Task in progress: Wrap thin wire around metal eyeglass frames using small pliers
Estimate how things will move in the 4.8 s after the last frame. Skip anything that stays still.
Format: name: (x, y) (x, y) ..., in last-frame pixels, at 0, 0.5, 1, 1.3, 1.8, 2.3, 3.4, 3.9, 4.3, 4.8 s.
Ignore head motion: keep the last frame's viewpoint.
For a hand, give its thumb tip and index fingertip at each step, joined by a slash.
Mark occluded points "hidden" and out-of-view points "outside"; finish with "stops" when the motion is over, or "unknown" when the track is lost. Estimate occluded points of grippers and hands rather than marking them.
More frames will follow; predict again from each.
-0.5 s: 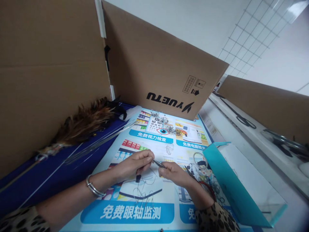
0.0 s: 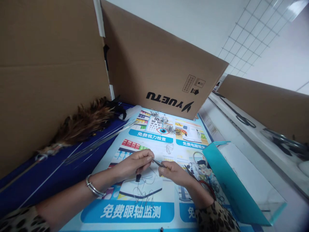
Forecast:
right hand: (161, 169)/(161, 176) (161, 166)/(166, 171) (163, 166)/(165, 166) (163, 166)/(166, 166) stops

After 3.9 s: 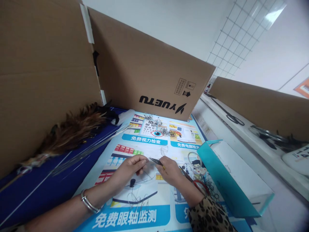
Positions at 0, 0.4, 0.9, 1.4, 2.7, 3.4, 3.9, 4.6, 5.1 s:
small black and yellow pliers: (157, 162) (157, 163) (159, 163) (156, 164) (152, 169) (154, 168) (152, 170) (175, 149) (175, 131)
thin silver wire piece: (148, 160) (148, 160) (148, 161) (140, 156) (139, 156) (132, 158) (130, 156) hidden hidden
left hand: (146, 161)/(149, 163) (147, 162)/(147, 165) (148, 162)/(147, 166) (135, 158)/(137, 155) (131, 156)/(132, 153) (124, 161)/(127, 162) (124, 155)/(125, 158) (123, 152)/(124, 153) (124, 154)/(125, 156)
right hand: (158, 165)/(160, 166) (158, 166)/(160, 166) (159, 166)/(161, 166) (157, 168)/(160, 166) (153, 174)/(157, 166) (155, 173)/(157, 166) (155, 174)/(158, 169) (176, 151)/(178, 150) (175, 132)/(178, 131)

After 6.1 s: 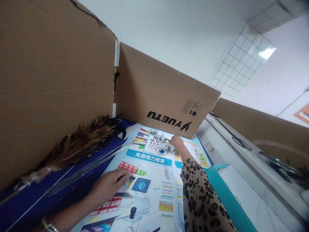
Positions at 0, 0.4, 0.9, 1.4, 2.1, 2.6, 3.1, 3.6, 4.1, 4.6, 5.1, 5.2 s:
small black and yellow pliers: (170, 140) (172, 138) (160, 174) (160, 198) (162, 190) (153, 202) (158, 198) (158, 199) (150, 206) (158, 202) (153, 203) (152, 203)
tangled bunch of silver wire frames: (158, 139) (161, 135) (142, 170) (142, 200) (140, 193) (145, 214) (146, 209) (146, 208) (143, 217) (143, 206) (137, 193) (138, 193)
left hand: (130, 175)/(128, 182) (131, 175)/(129, 180) (129, 175)/(135, 171) (135, 197)/(137, 193) (132, 194)/(136, 179) (144, 211)/(146, 199) (142, 212)/(145, 193) (142, 207)/(146, 194) (143, 212)/(143, 214) (139, 201)/(137, 208) (135, 193)/(134, 197) (136, 195)/(136, 198)
right hand: (171, 141)/(173, 139) (171, 139)/(172, 141) (162, 179)/(161, 178) (161, 203)/(160, 199) (163, 196)/(162, 196) (147, 215)/(149, 210) (154, 211)/(155, 207) (153, 213)/(152, 208) (148, 221)/(147, 213) (154, 211)/(153, 212) (151, 211)/(152, 205) (151, 212)/(151, 206)

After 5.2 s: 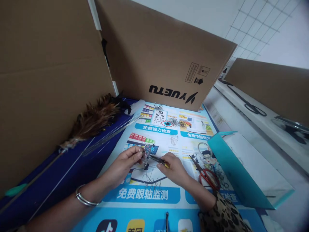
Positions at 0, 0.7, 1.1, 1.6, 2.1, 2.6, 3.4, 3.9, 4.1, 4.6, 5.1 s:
tangled bunch of silver wire frames: (146, 153) (144, 155) (146, 160) (147, 160) (148, 162) (148, 163) (146, 161) (145, 162) (146, 163) (145, 162) (144, 160)
left hand: (143, 154)/(144, 156) (140, 151)/(140, 155) (142, 153)/(141, 158) (141, 152)/(141, 157) (142, 154)/(143, 158) (146, 162)/(147, 158) (142, 162)/(144, 158) (142, 166)/(144, 162) stops
right hand: (159, 166)/(160, 162) (158, 166)/(159, 167) (158, 166)/(159, 164) (158, 165)/(160, 166) (158, 168)/(157, 167) (157, 169)/(157, 170) (157, 169)/(156, 168) (156, 171)/(157, 172) stops

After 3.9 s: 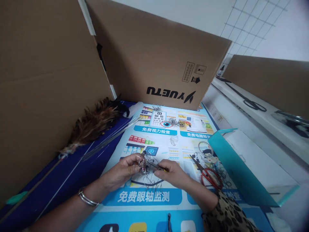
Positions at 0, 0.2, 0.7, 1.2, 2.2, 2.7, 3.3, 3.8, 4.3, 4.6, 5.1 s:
small black and yellow pliers: (157, 167) (158, 166) (157, 166) (158, 165) (160, 163) (160, 162) (161, 160) stops
tangled bunch of silver wire frames: (144, 164) (145, 164) (144, 164) (144, 162) (145, 163) (145, 162) (148, 152) (149, 152) (149, 151) (149, 150) (140, 143)
left hand: (141, 168)/(143, 164) (141, 168)/(143, 165) (142, 168)/(143, 165) (140, 167)/(141, 164) (142, 168)/(142, 166) (142, 162)/(143, 164) (138, 160)/(140, 161) (137, 161)/(143, 159) (136, 161)/(143, 160) (136, 161)/(142, 159) (134, 148)/(136, 147)
right hand: (155, 173)/(157, 174) (156, 172)/(157, 173) (156, 173)/(157, 176) (157, 172)/(156, 174) (158, 168)/(160, 174) (158, 168)/(159, 172) (160, 165)/(161, 168) (162, 163)/(162, 160) (163, 162)/(162, 159) (162, 162)/(163, 160) (162, 163)/(163, 161)

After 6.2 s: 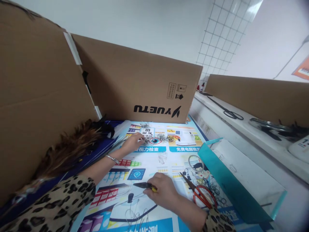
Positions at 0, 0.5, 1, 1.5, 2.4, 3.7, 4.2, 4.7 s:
small black and yellow pliers: (146, 186) (146, 186) (144, 190) (144, 191) (154, 177) (153, 174) (161, 167) (159, 167)
left hand: (145, 142)/(147, 140) (150, 145)/(152, 143) (160, 155)/(158, 156) (155, 153)/(154, 153) (116, 178)/(118, 177) unknown
right hand: (145, 193)/(148, 187) (145, 192)/(148, 186) (144, 197)/(149, 191) (143, 197)/(147, 190) (151, 182)/(152, 180) (152, 179)/(152, 176) (158, 171)/(157, 171) (157, 172)/(156, 172)

